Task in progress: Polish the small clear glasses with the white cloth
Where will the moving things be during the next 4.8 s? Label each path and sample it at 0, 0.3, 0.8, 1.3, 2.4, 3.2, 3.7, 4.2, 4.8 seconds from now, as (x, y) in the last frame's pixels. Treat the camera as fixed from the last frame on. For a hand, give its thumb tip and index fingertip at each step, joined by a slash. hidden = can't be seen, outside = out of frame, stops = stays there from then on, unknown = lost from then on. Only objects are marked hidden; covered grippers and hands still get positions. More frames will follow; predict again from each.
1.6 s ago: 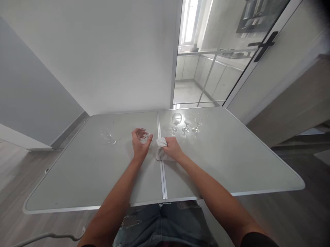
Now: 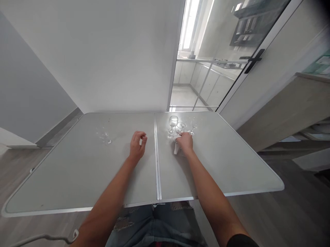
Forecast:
white cloth: (177, 144) (181, 154) (163, 156) (163, 141) (176, 138) (151, 144) stops
small clear stemmed glass: (105, 137) (105, 137) (104, 138) (137, 134) (155, 142) (145, 138) stops
left hand: (146, 138)/(146, 136) (102, 137)/(105, 137) (111, 131)/(98, 136) (144, 137)/(137, 129) (156, 149)/(153, 138) (140, 143)/(148, 135) stops
right hand: (179, 140)/(178, 137) (176, 144)/(179, 144) (164, 135)/(156, 146) (178, 127)/(164, 127) (195, 130)/(182, 129) (179, 137)/(181, 137) (178, 136)/(180, 135) (181, 136)/(186, 135) unknown

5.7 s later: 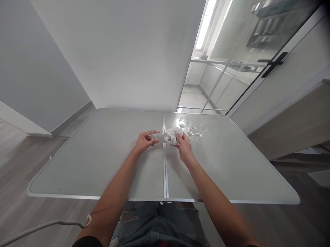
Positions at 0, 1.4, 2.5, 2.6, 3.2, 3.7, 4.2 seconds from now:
white cloth: (173, 136) (166, 140) (172, 137) (175, 135) (170, 135) (162, 138) (171, 139)
left hand: (159, 141)/(159, 134) (161, 145)/(159, 137) (160, 145)/(157, 134) (157, 141)/(154, 132) (158, 134)/(163, 143) (162, 146)/(157, 146) (164, 144)/(162, 144)
right hand: (174, 135)/(173, 136) (170, 136)/(168, 131) (178, 132)/(177, 130) (181, 131)/(180, 129) (176, 134)/(171, 133) (163, 143)/(160, 138) (174, 132)/(170, 133)

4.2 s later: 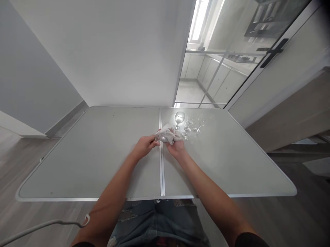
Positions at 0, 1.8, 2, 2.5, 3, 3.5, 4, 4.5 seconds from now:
white cloth: (167, 136) (173, 133) (170, 132) (164, 133) (164, 137) (158, 141) (160, 146) (159, 144)
small clear stemmed glass: (160, 138) (155, 135) (155, 130) (161, 136) (154, 132) stops
left hand: (160, 142)/(158, 141) (154, 139)/(151, 138) (150, 134)/(151, 135) (163, 137)/(163, 145) (160, 137)/(152, 126) (150, 130)/(150, 123) stops
right hand: (170, 129)/(166, 130) (178, 127)/(174, 125) (180, 127)/(177, 123) (172, 130)/(166, 129) (161, 135)/(164, 134) (158, 141)/(160, 141) (160, 140)/(157, 141) (161, 136)/(159, 141)

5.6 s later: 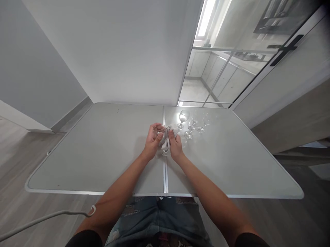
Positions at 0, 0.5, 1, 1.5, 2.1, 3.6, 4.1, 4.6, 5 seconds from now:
white cloth: (167, 141) (167, 135) (170, 134) (167, 136) (164, 135) (159, 142) (187, 145) (198, 139) (203, 136)
small clear stemmed glass: (162, 135) (153, 130) (158, 133) (155, 131) (159, 133) (155, 130) (188, 138) (197, 133) (202, 131)
left hand: (159, 132)/(160, 125) (158, 131)/(147, 121) (166, 136)/(157, 126) (163, 134)/(153, 124) (161, 136)/(162, 127) (159, 136)/(152, 124) (157, 132)/(159, 137) (167, 140)/(159, 148) (167, 140)/(162, 149)
right hand: (171, 130)/(164, 132) (164, 133)/(162, 132) (166, 132)/(166, 130) (164, 134)/(163, 133) (161, 141)/(163, 124) (157, 146)/(156, 145) (179, 144)/(178, 143) unknown

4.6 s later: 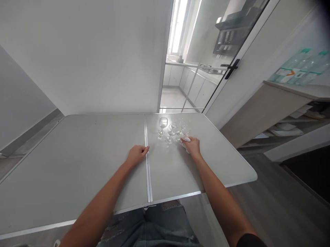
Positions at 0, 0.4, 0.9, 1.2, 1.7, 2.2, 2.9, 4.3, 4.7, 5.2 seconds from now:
white cloth: (176, 143) (181, 140) (183, 141) (180, 152) (144, 152) (145, 151) (145, 151) (169, 142) (162, 141) (118, 145)
small clear stemmed glass: (171, 134) (171, 134) (171, 134) (171, 134) (171, 134) (171, 134) (171, 134) (169, 134) (162, 133) (113, 135)
round clear stemmed glass: (163, 125) (163, 125) (163, 125) (163, 125) (163, 125) (163, 125) (163, 125) (150, 124) (95, 132) (91, 132)
left hand: (149, 148)/(141, 157) (148, 148)/(144, 157) (148, 148)/(145, 158) (148, 149)/(145, 158) (143, 143)/(141, 151) (143, 143)/(142, 151) (143, 143)/(142, 151) (151, 130)/(151, 130) (99, 135)/(102, 136) (96, 139)/(98, 139)

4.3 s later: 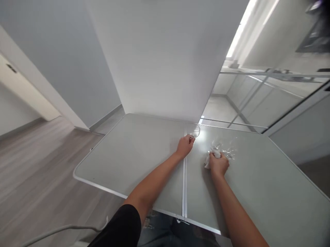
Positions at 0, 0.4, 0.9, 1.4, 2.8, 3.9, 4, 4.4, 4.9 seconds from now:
white cloth: (212, 157) (205, 154) (160, 145) (154, 144) (231, 165) (225, 164) (217, 160) (167, 146) (164, 143)
small clear stemmed glass: (214, 149) (207, 145) (159, 135) (152, 133) stops
small clear stemmed glass: (225, 152) (225, 152) (225, 152) (225, 152) (231, 150) (225, 155) (216, 150) (167, 138) (163, 136)
round clear stemmed glass: (194, 132) (145, 129) (142, 128) (142, 128) (145, 131) stops
small clear stemmed glass: (219, 145) (219, 145) (219, 145) (219, 145) (222, 140) (141, 142) (136, 141) (138, 139) (139, 139)
left hand: (194, 139)/(194, 139) (148, 132)/(149, 133) (145, 135)/(146, 135) (145, 135)/(146, 137) (221, 151)/(217, 142) (146, 146)/(146, 146) (142, 144)/(141, 144) stops
right hand: (212, 153)/(214, 154) (202, 150)/(204, 148) (158, 140)/(157, 140) (152, 140)/(151, 138) (227, 158)/(230, 158) (220, 155)/(223, 156) (211, 153)/(214, 153) (163, 141)/(166, 146) (160, 139)/(163, 143)

